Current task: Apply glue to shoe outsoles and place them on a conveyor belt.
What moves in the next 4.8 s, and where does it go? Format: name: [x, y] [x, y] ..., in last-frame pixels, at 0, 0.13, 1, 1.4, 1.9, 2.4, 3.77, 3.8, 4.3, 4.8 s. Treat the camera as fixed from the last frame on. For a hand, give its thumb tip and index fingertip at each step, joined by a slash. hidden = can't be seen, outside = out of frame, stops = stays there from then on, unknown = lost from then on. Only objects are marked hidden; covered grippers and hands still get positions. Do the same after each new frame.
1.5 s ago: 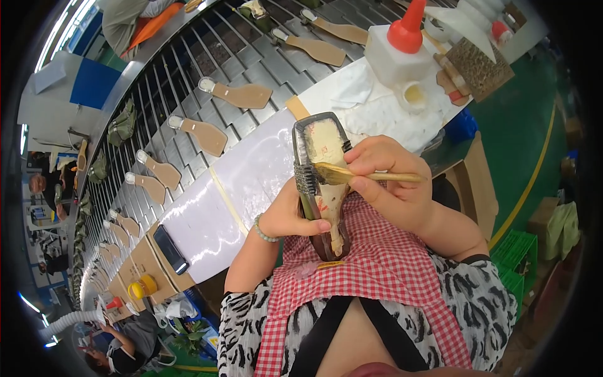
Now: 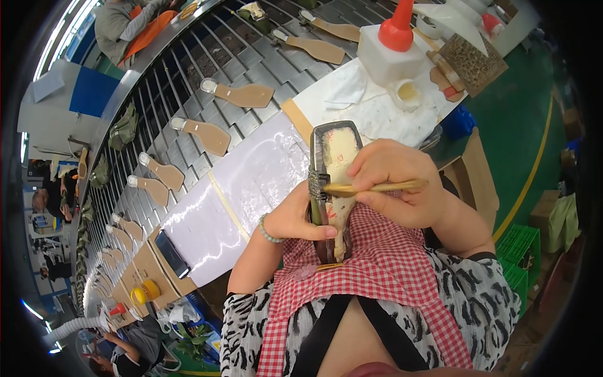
wooden glue brush: [371, 188] [373, 189] [364, 175] [337, 208] [337, 199] [380, 178] [348, 125] [348, 124] [347, 144] [419, 124]
shoe on green last: [334, 188] [335, 188] [302, 190] [312, 195] [311, 195] [238, 176] [207, 48] stops
shoe on green last: hidden hidden hidden hidden [163, 101] [163, 101] [179, 92] [175, 92] [198, 163] [247, 192]
left hand: [334, 234]/[345, 183] [334, 234]/[346, 184] [308, 187]/[287, 166] [325, 195]/[290, 182] [322, 194]/[290, 184] [193, 167]/[240, 136] [175, 110]/[159, 101] [168, 104]/[154, 99] [153, 152]/[167, 138] [245, 193]/[241, 180]
right hand: [366, 189]/[367, 182] [367, 199]/[367, 191] [370, 175]/[364, 166] [333, 213]/[329, 208] [333, 204]/[330, 198] [375, 183]/[376, 174] [343, 134]/[344, 124] [344, 132]/[346, 122] [345, 146]/[348, 136] [426, 127]/[431, 122]

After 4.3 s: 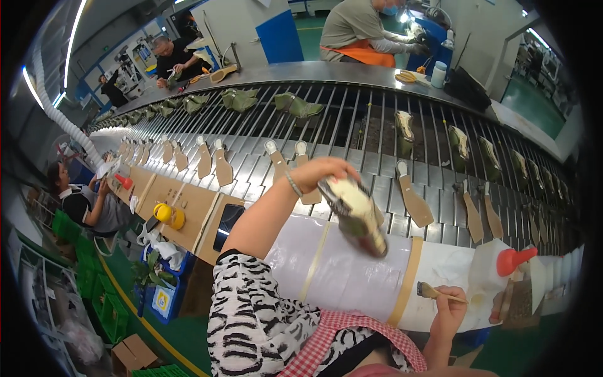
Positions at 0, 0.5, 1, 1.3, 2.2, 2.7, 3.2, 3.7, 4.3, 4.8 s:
wooden glue brush: [441, 295] [470, 312] [476, 302] [475, 301] [490, 314] [405, 332] [406, 332] [406, 332] [439, 317] [422, 321]
shoe on green last: [355, 215] [347, 255] [356, 250] [358, 256] [370, 303] [369, 312] [369, 314] [370, 316] [366, 278] [381, 310]
left hand: [345, 176]/[357, 178] [353, 258]/[352, 245] [352, 244]/[365, 235] [356, 256]/[367, 237] [383, 312]/[386, 277] [375, 324]/[377, 287] [373, 324]/[375, 288] [374, 327]/[377, 291] [369, 278]/[381, 261] [376, 328]/[398, 303]
right hand: [440, 296]/[444, 291] [472, 316]/[475, 315] [477, 303]/[480, 301] [476, 303]/[479, 301] [492, 321]/[489, 315] [399, 335]/[399, 329] [397, 333]/[400, 329] [397, 335]/[398, 331] [441, 319]/[441, 312] [415, 320]/[421, 315]

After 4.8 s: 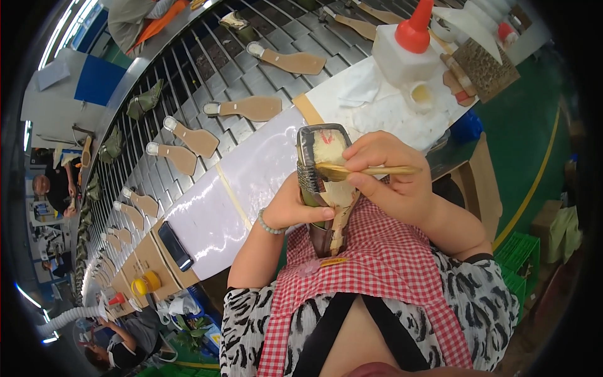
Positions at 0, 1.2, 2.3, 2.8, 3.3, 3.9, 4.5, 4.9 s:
wooden glue brush: [366, 171] [368, 189] [400, 159] [400, 159] [393, 161] [356, 156] [369, 146] [382, 152]
shoe on green last: [327, 188] [330, 197] [310, 184] [293, 184] [286, 187] [293, 191] [303, 195] [295, 196]
left hand: [333, 213]/[339, 167] [333, 224]/[343, 182] [307, 201]/[316, 162] [277, 202]/[300, 159] [262, 197]/[300, 160] [276, 205]/[302, 164] [286, 206]/[313, 169] [277, 205]/[312, 168]
right hand: [356, 175]/[356, 166] [359, 195]/[359, 190] [396, 165]/[397, 153] [395, 164]/[396, 152] [390, 168]/[388, 156] [336, 188]/[335, 164] [337, 185]/[343, 159] [363, 171]/[360, 162]

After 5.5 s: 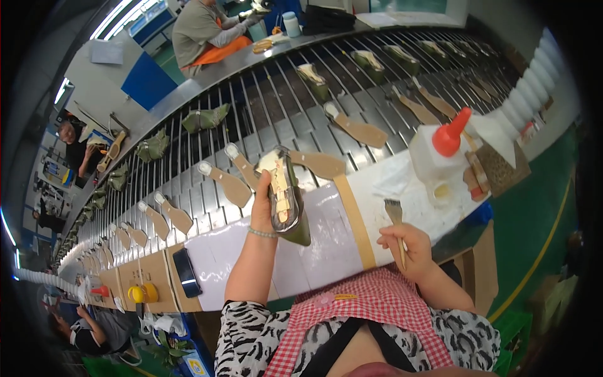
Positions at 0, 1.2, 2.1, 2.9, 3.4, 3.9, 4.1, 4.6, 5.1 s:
wooden glue brush: [399, 233] [376, 192] [377, 194] [438, 198] [435, 197] [444, 195] [445, 197] [440, 220] [345, 285]
shoe on green last: [285, 196] [284, 96] stops
shoe on green last: [205, 119] [213, 127] [272, 193] [261, 245] [271, 224] [277, 219] [281, 224] [321, 262] [325, 272]
left hand: [260, 173]/[283, 169] [214, 114]/[224, 116] [237, 165]/[237, 169] [262, 239]/[265, 229] [264, 229]/[269, 209] [307, 233]/[288, 204] [311, 238]/[292, 208] [324, 259]/[307, 236] [326, 268]/[314, 254]
right hand: [387, 239]/[383, 231] [373, 193]/[375, 192] [380, 198]/[380, 190] [441, 200]/[445, 196] [436, 198]/[438, 194] [442, 195]/[442, 192] [449, 194]/[447, 194] [446, 221]/[441, 216] [343, 290]/[340, 285]

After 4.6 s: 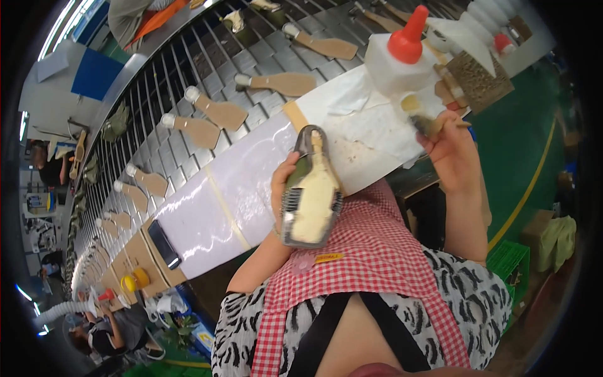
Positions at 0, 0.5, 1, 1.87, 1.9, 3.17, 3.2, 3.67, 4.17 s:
wooden glue brush: [437, 125] [347, 208] [350, 206] [341, 216] [343, 215] [332, 226] [333, 226] [361, 166] [329, 192]
shoe on green last: [311, 188] [317, 198] [317, 199] [312, 202] [312, 202] [308, 203] [308, 202] [263, 179] [299, 195]
left hand: [315, 184]/[290, 161] [319, 194]/[302, 180] [319, 194]/[301, 182] [313, 196]/[297, 184] [313, 197]/[297, 185] [309, 197]/[293, 184] [308, 197]/[293, 184] [238, 186]/[276, 155] [302, 229]/[310, 181]
right hand: [444, 127]/[438, 121] [345, 214]/[341, 209] [345, 212]/[344, 204] [338, 224]/[337, 219] [339, 223]/[338, 218] [331, 231]/[329, 226] [333, 231]/[330, 226] [367, 169]/[361, 159] [322, 194]/[321, 185]

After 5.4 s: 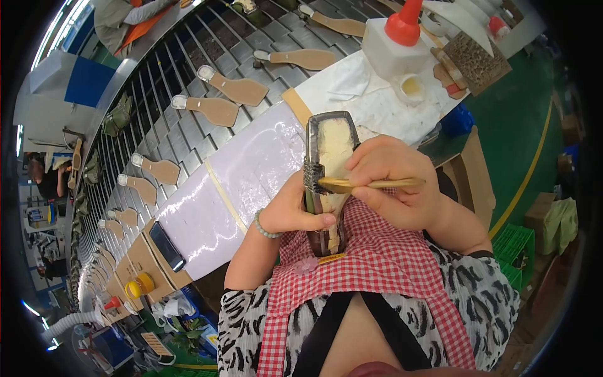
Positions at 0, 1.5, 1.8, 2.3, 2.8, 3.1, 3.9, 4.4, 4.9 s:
wooden glue brush: [367, 184] [367, 183] [374, 163] [363, 136] [345, 110] [350, 111] [394, 119] [433, 99] [428, 105]
shoe on green last: [330, 183] [328, 183] [298, 166] [165, 46] [196, 32] [211, 30] stops
shoe on green last: hidden hidden hidden [128, 20] [128, 20] [139, 61] [138, 161] [224, 199] [228, 208]
left hand: [333, 220]/[339, 173] [330, 221]/[335, 169] [290, 182]/[309, 144] [174, 47]/[173, 38] [200, 34]/[193, 34] [174, 86]/[156, 75] [140, 136]/[152, 130] [236, 171]/[233, 162] [243, 163]/[230, 143]
right hand: [363, 186]/[364, 181] [362, 189]/[361, 183] [379, 174]/[375, 163] [366, 142]/[359, 133] [348, 112]/[345, 107] [350, 114]/[351, 109] [398, 120]/[398, 112] [431, 102]/[433, 98] [427, 106]/[429, 102]

